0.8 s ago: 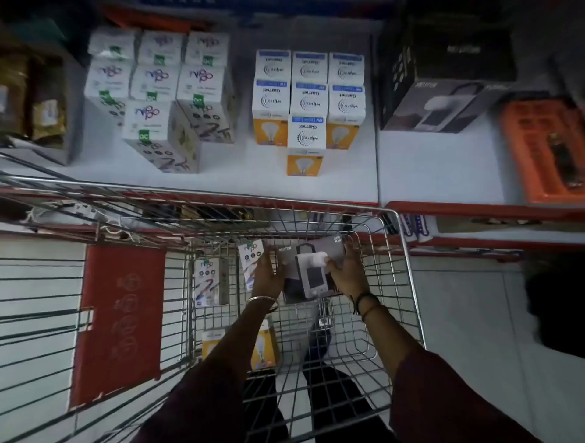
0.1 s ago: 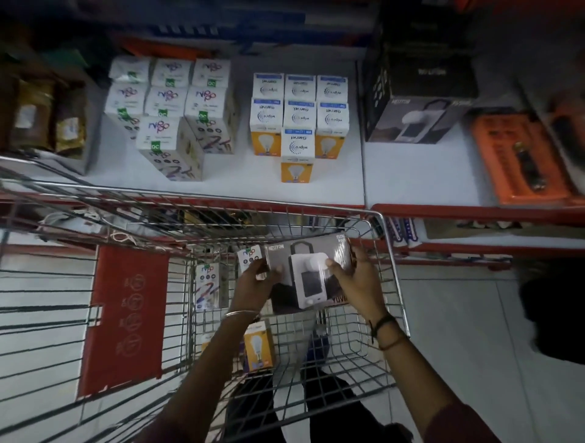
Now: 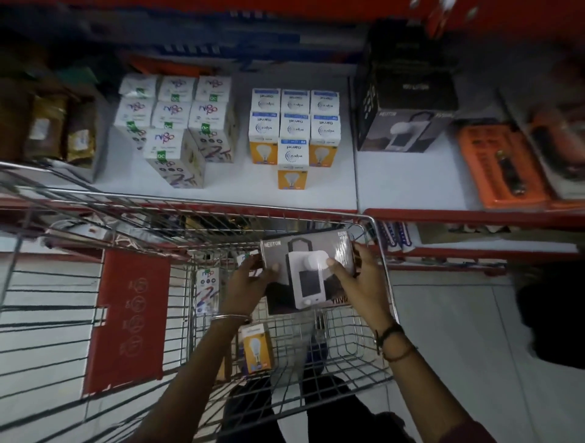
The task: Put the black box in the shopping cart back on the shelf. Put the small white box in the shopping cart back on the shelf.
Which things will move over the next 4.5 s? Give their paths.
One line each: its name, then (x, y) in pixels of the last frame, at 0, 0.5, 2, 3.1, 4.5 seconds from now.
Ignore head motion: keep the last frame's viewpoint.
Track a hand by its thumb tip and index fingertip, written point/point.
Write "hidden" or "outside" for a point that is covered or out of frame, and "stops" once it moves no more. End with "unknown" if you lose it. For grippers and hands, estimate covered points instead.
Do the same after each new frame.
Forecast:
black Neuton box: (308, 270) (398, 192) (421, 162) stops
small white and yellow bulb box: (224, 365) (224, 365) (224, 365) (214, 337) (258, 161)
small white and yellow bulb box: (256, 348) (256, 348) (256, 348) (257, 328) (323, 164)
left hand: (278, 266)/(272, 258) (385, 211)/(359, 176) (236, 309)/(228, 294) (210, 345)/(222, 321) (248, 176)/(254, 147)
right hand: (330, 260)/(344, 242) (470, 191)/(480, 178) (274, 308)/(277, 292) (257, 335)/(258, 299) (338, 175)/(329, 147)

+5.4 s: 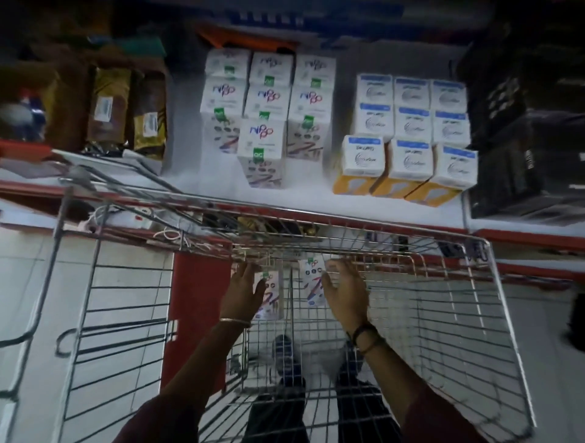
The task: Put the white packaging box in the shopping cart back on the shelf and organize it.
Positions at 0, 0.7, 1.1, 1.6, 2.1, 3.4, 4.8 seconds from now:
white Nippo box: (267, 294) (275, 276) (270, 279) (223, 252) (168, 137) (216, 151) (218, 145)
white Nippo box: (314, 280) (308, 271) (316, 271) (340, 238) (319, 153) (306, 160) (303, 155)
left hand: (263, 281)/(260, 272) (283, 284)/(268, 269) (280, 286)/(264, 266) (248, 263)/(207, 230) (204, 158)/(155, 138) (212, 143)/(216, 159) unknown
right hand: (322, 274)/(325, 265) (299, 281)/(314, 257) (307, 285)/(322, 268) (324, 258)/(361, 237) (294, 172)/(340, 159) (310, 156)/(319, 171) (457, 169)/(457, 180)

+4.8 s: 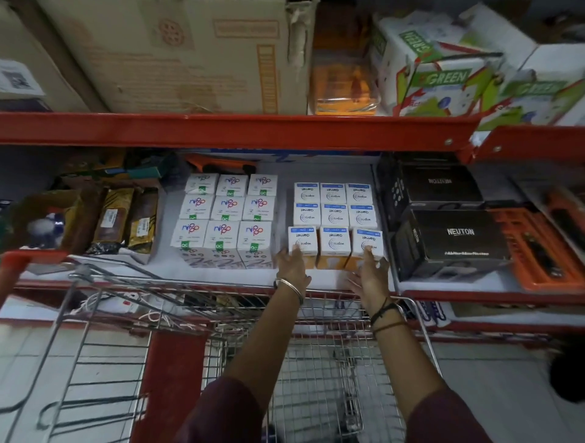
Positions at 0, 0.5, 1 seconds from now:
right hand: (367, 246)/(377, 252) (360, 244)/(361, 249) (429, 267)/(448, 244)

